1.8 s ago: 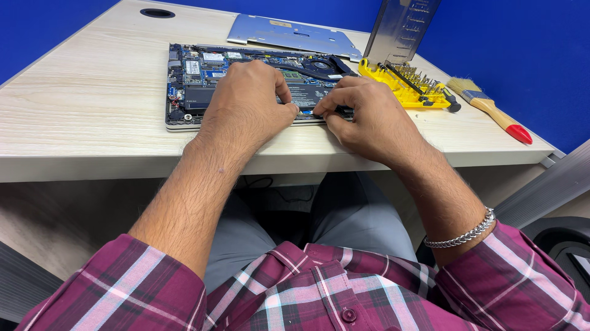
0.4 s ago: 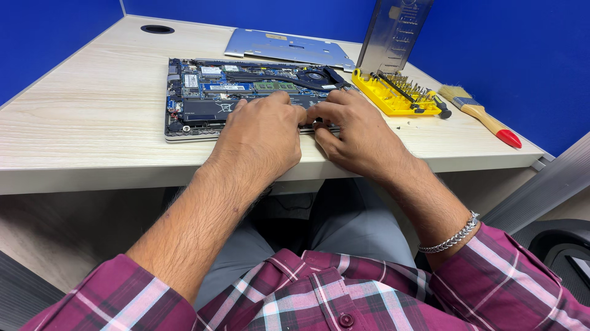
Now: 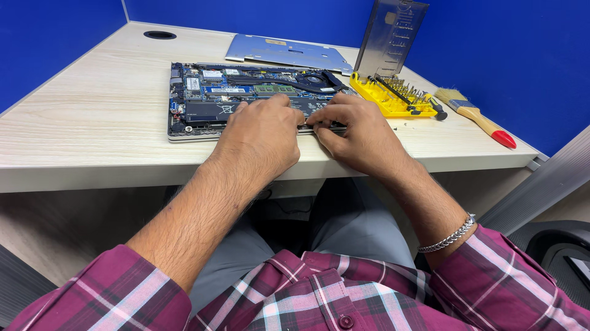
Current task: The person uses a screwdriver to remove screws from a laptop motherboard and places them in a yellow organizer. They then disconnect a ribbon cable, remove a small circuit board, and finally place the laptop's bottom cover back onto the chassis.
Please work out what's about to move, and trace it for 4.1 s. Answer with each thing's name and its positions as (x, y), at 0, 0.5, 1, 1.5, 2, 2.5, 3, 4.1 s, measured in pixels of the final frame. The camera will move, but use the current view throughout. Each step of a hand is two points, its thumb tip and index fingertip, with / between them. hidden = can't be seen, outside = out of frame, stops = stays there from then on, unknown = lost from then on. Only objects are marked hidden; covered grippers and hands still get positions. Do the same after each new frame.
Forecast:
silver laptop bottom cover: (288, 52) (288, 52) (288, 52) (288, 52) (288, 52) (288, 52) (276, 35) (278, 11)
left hand: (286, 133)/(296, 125) (289, 127)/(288, 125) (287, 130)/(289, 127) (254, 110)/(259, 102) (291, 127)/(282, 101) (295, 113)/(278, 111) (286, 87)/(276, 87) (263, 27)/(260, 31)
right hand: (318, 131)/(312, 122) (317, 130)/(312, 122) (321, 131)/(312, 123) (333, 115)/(332, 106) (301, 134)/(296, 104) (297, 77)/(301, 74) (276, 50)/(280, 52) (280, 26)/(279, 27)

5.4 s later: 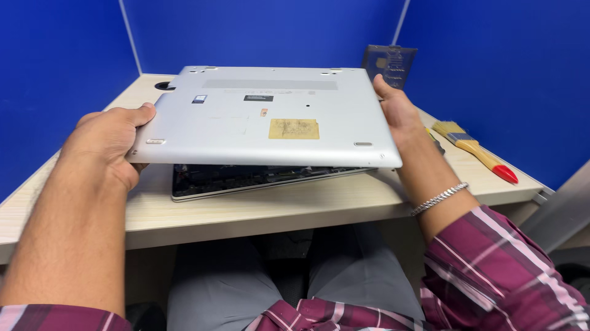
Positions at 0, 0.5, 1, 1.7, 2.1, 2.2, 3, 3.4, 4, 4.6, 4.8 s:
silver laptop bottom cover: (267, 112) (261, 123) (253, 136) (241, 147) (239, 147) (240, 147) (240, 149) (240, 149) (244, 151) (238, 147) (244, 146)
left hand: (146, 106)/(146, 117) (165, 112)/(163, 125) (163, 130)/(164, 143) (155, 138)/(147, 152) (155, 140)/(139, 154) (155, 141)/(137, 154) (159, 144)/(140, 157) (159, 148)/(154, 146) (241, 143)/(238, 129) (252, 144)/(251, 127) (258, 135)/(238, 118)
right hand: (374, 77)/(346, 88) (351, 109)/(346, 110) (336, 119)/(334, 125) (321, 131)/(329, 147) (318, 129)/(326, 145) (317, 129)/(326, 146) (317, 130)/(327, 145) (317, 130)/(322, 135) (281, 138)/(288, 126) (280, 140)/(282, 124) (278, 141)/(283, 129)

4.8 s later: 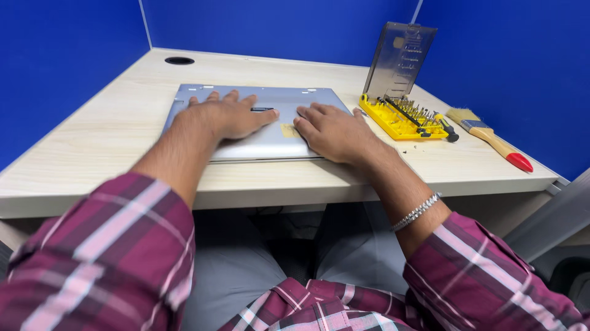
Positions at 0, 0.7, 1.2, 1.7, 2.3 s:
silver laptop bottom cover: (267, 120) (265, 121) (255, 138) (274, 112) (280, 105)
laptop chassis with motherboard: (267, 160) (265, 161) (250, 197) (258, 139) (274, 134)
left hand: (276, 116)/(256, 99) (256, 102)/(223, 96) (213, 135)/(183, 155) (299, 157)/(283, 160) (207, 107)/(181, 104)
right hand: (297, 123)/(301, 112) (287, 157)/(289, 124) (297, 196)/(309, 143) (359, 140)/(340, 124) (330, 134)/(347, 133)

